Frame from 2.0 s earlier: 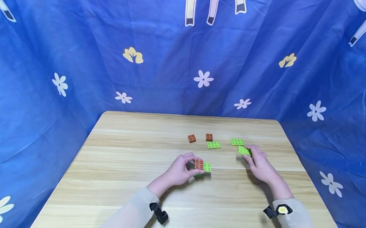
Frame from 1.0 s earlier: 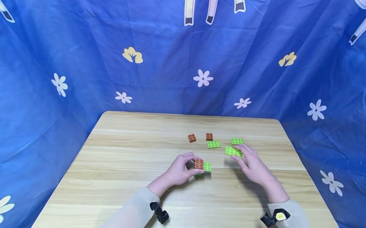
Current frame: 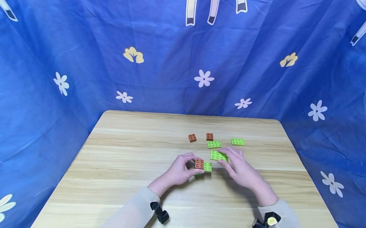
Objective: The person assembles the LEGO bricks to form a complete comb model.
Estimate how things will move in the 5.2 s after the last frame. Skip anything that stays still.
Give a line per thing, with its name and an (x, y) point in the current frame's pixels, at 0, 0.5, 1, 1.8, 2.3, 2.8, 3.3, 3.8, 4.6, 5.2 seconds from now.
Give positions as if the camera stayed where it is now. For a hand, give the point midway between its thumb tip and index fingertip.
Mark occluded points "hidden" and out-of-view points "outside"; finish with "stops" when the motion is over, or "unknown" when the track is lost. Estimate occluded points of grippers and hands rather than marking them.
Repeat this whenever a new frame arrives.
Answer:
lime green LEGO plate: (219, 156) (213, 158) (208, 160) (204, 162) stops
right hand: (208, 156) (202, 158) (197, 161) (193, 165) stops

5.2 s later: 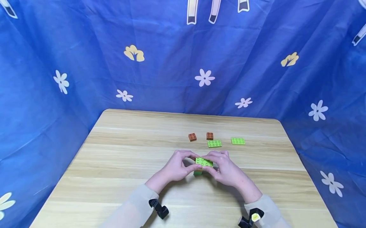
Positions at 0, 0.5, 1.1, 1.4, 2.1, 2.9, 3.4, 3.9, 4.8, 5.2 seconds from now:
left hand: (192, 164) (192, 164) (192, 164) (192, 164) (192, 164) (190, 161) (187, 151) (184, 142) (183, 137) (184, 136)

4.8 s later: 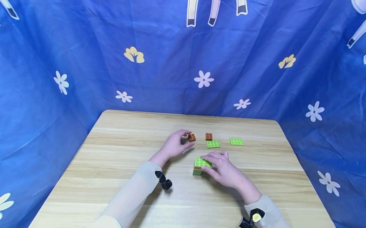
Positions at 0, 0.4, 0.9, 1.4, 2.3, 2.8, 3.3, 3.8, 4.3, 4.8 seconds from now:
brown LEGO brick: (192, 137) (192, 137) (192, 138) (192, 138) (193, 143) (197, 152) (199, 159) stops
left hand: (183, 138) (183, 137) (184, 137) (185, 138) (186, 143) (191, 154) (193, 161) (193, 162) stops

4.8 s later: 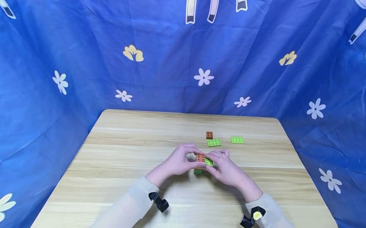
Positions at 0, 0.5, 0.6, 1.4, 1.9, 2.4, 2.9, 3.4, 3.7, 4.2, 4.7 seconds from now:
right hand: (193, 163) (192, 163) (192, 162) (199, 162) (207, 153) (210, 147) (208, 143) stops

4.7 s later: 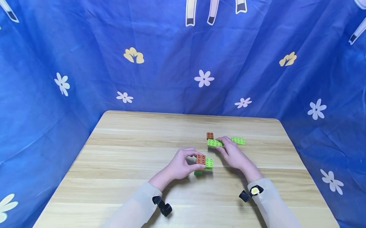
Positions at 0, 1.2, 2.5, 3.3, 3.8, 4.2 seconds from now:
lime green LEGO plate: (215, 144) (209, 150) (205, 157) stops
right hand: (207, 144) (201, 151) (197, 160) stops

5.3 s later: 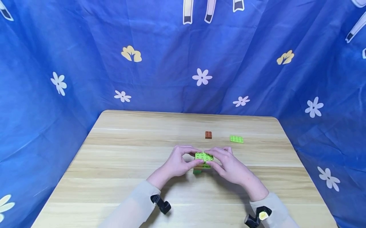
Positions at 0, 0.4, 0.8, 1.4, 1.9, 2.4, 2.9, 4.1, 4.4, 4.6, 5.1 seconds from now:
right hand: (195, 158) (197, 157) (201, 152) (201, 138) (200, 131) (198, 129) (199, 131) (197, 135) stops

